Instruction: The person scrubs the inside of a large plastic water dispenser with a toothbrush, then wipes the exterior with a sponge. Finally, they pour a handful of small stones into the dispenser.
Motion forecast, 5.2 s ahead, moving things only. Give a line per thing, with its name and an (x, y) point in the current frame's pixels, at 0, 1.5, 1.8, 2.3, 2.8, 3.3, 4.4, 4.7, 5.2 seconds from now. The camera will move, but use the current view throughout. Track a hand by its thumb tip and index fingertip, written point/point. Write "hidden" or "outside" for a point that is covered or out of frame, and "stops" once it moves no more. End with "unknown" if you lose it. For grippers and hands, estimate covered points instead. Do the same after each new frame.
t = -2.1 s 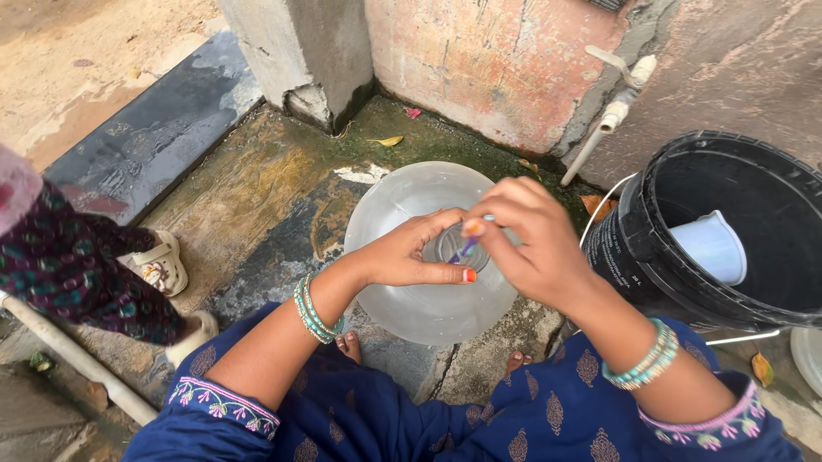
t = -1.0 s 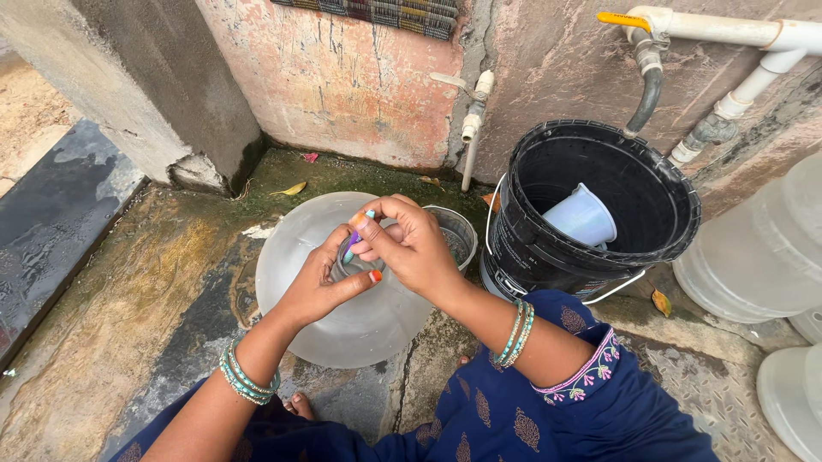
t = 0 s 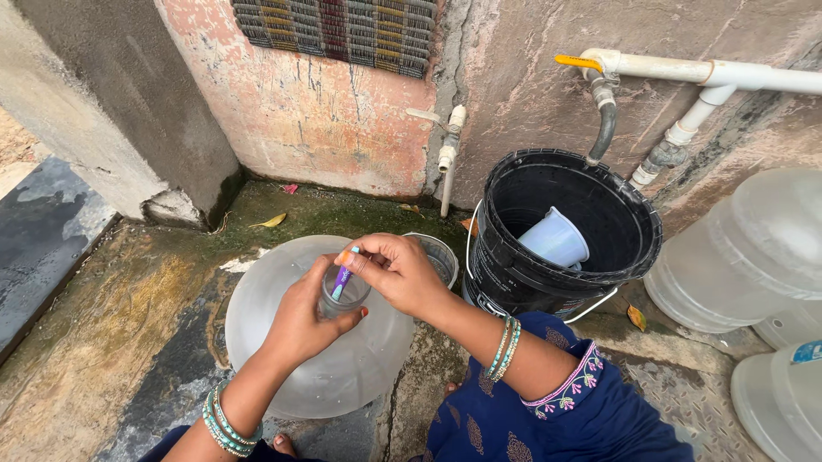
large translucent plastic water jug: (320, 326) (321, 347) (325, 346) (317, 345) (321, 349) stops
purple and teal toothbrush: (342, 280) (375, 285) (358, 304) (373, 287) (354, 306) (364, 301) (426, 303) (432, 309) (377, 302)
left hand: (365, 314)/(344, 262) (372, 339)/(356, 286) (377, 341)/(358, 283) (368, 335)/(346, 284) (373, 342)/(354, 282) (380, 340)/(359, 287) (404, 335)/(380, 272) (404, 333)/(379, 272) (399, 337)/(379, 288)
right hand: (347, 260)/(341, 259) (401, 241)/(385, 254) (359, 276)/(356, 281) (404, 233)/(385, 250) (361, 276)/(349, 285) (377, 265)/(365, 279) (450, 309)/(432, 278) (470, 334)/(454, 281) (382, 276)/(379, 282)

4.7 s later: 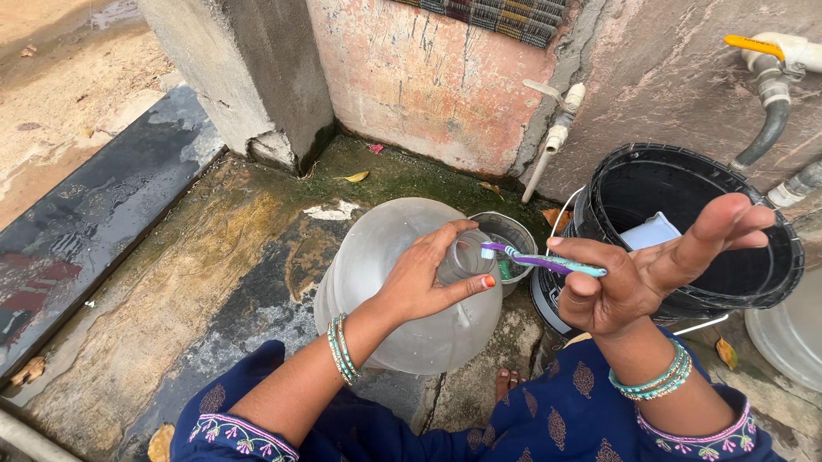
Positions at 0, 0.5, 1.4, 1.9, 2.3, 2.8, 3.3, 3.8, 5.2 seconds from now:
large translucent plastic water jug: (410, 286) (411, 288) (412, 278) (415, 283) (411, 280) (419, 275) (418, 284) (419, 291) (427, 277)
purple and teal toothbrush: (539, 261) (476, 249) (494, 250) (464, 259) (461, 255) (472, 241) (475, 262) (463, 264) (480, 254)
left hand: (491, 287)/(472, 226) (486, 289)/(468, 241) (457, 298)/(465, 215) (443, 324)/(459, 224) (439, 302)/(447, 228) (468, 291)/(470, 215) (458, 297)/(465, 238) (454, 305)/(463, 245) (463, 295)/(474, 236)
right hand: (583, 288)/(565, 238) (489, 222)/(479, 231) (530, 232)/(508, 239) (472, 230)/(464, 243) (464, 232)/(458, 246) (465, 242)/(466, 252) (465, 272)/(467, 264) (455, 276)/(460, 274) (479, 243)/(470, 248)

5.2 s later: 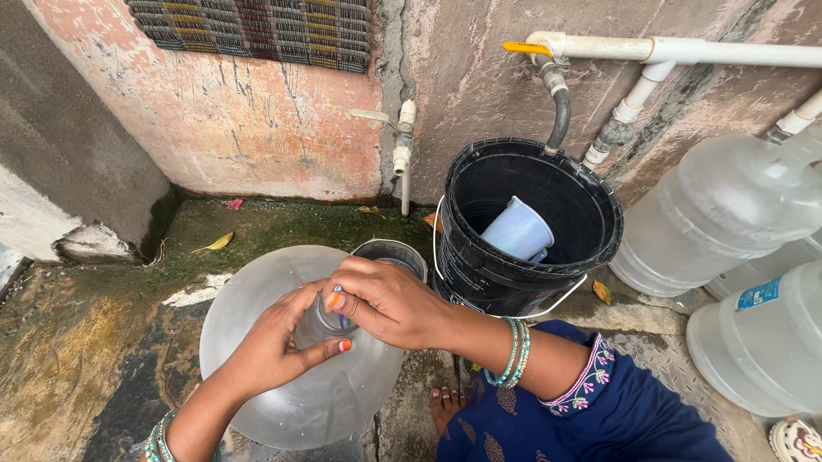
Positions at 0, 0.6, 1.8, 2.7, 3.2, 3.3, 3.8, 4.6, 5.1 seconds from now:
large translucent plastic water jug: (302, 346) (304, 353) (302, 357) (298, 359) (300, 362) stops
purple and teal toothbrush: (340, 311) (344, 322) (345, 316) (346, 320) (343, 323) (343, 323) (339, 333) (355, 312) (351, 313)
left hand: (346, 350)/(340, 284) (350, 360)/(343, 293) (348, 361)/(338, 291) (342, 359)/(336, 295) (344, 363)/(336, 297) (346, 365)/(337, 297) (339, 374)/(332, 303) (344, 366)/(334, 298) (347, 365)/(338, 297)
right hand: (332, 302)/(331, 306) (339, 310)/(337, 319) (347, 287)/(344, 301) (347, 292)/(342, 308) (343, 297)/(340, 312) (341, 299)/(339, 313) (334, 314)/(333, 323) (373, 275)/(363, 287) (359, 283)/(352, 296)

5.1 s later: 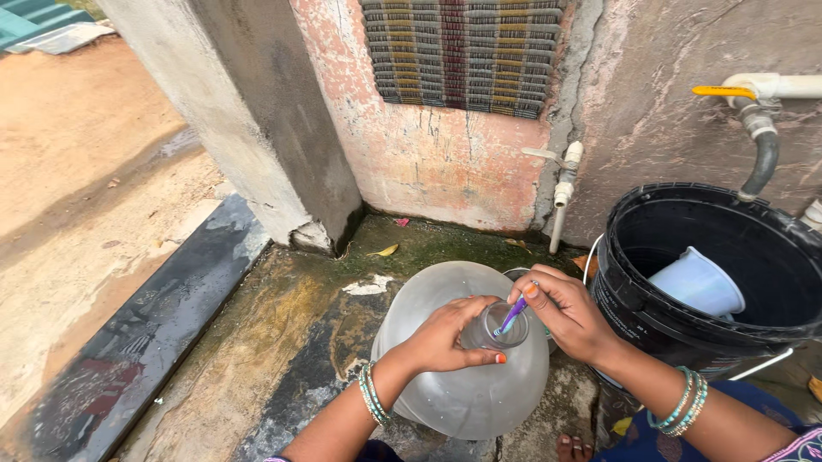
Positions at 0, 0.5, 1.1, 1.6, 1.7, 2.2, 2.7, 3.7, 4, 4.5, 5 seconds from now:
purple and teal toothbrush: (512, 313) (508, 316) (520, 314) (505, 322) (506, 322) (528, 303) (515, 319) (566, 308) (525, 319) (523, 318) (517, 321)
right hand: (525, 288)/(514, 301) (507, 305)/(499, 304) (528, 291)/(519, 307) (511, 301)/(502, 311) (509, 301)/(500, 313) (563, 271)/(541, 287) (519, 299)/(509, 310) (616, 257)/(583, 285) (534, 291)/(525, 305) (536, 296)/(527, 304) (526, 300)/(518, 307)

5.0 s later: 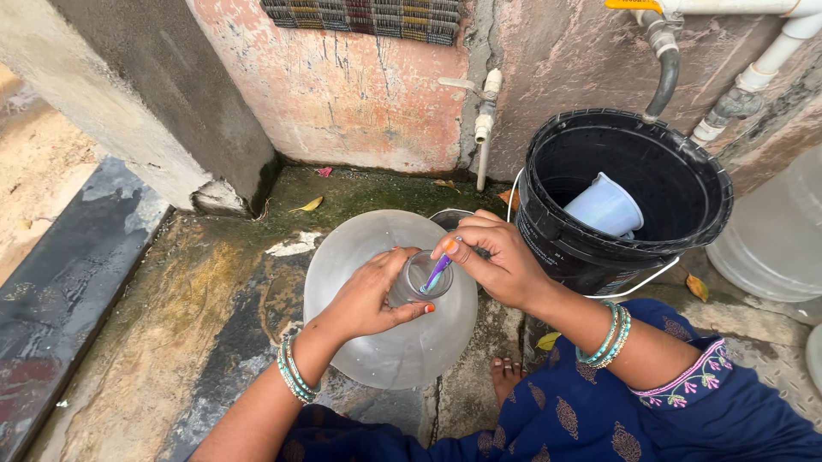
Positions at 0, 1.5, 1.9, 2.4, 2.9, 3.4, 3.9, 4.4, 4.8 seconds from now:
large translucent plastic water jug: (390, 299) (380, 310) (387, 308) (373, 300) (374, 299) (367, 296) (368, 294) (381, 294) (383, 294)
purple and teal toothbrush: (438, 269) (428, 281) (432, 274) (411, 256) (412, 259) (395, 247) (411, 239) (406, 245) (406, 264)
left hand: (430, 311)/(419, 253) (415, 325)/(416, 256) (433, 294)/(430, 259) (405, 275)/(415, 262) (408, 277)/(416, 264) (407, 279)/(409, 238) (416, 305)/(396, 217) (421, 314)/(405, 235) (425, 307)/(406, 242)
right hand: (445, 248)/(439, 255) (426, 261)/(421, 268) (435, 263)/(427, 265) (558, 435)/(513, 311) unknown

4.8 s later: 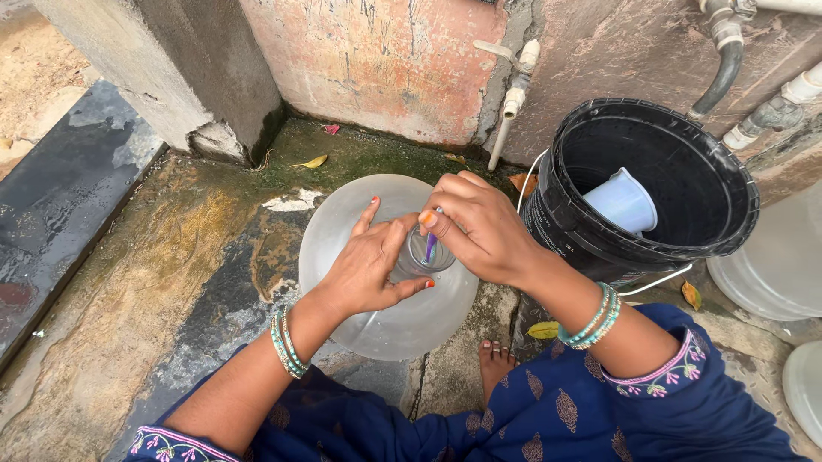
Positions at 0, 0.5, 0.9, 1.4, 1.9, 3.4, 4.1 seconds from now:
large translucent plastic water jug: (388, 267) (383, 263) (383, 265) (349, 243) (345, 235) (335, 245) (319, 245)
purple and teal toothbrush: (430, 241) (419, 250) (532, 117) (459, 203) (470, 216) stops
green scrubbing sponge: (474, 243) (474, 243) (474, 243) (474, 243) (456, 250) (425, 276) (374, 270)
left hand: (429, 285)/(419, 216) (423, 290)/(419, 220) (423, 280)/(412, 219) (383, 237)/(353, 184) (375, 238)/(345, 190) (365, 207)/(339, 168) (324, 221)/(311, 183)
right hand: (429, 217)/(435, 225) (420, 237)/(428, 236) (637, 48)/(583, 85) (462, 197)/(476, 195) (467, 250)/(469, 236) (356, 285)/(370, 238) (314, 287)/(320, 278)

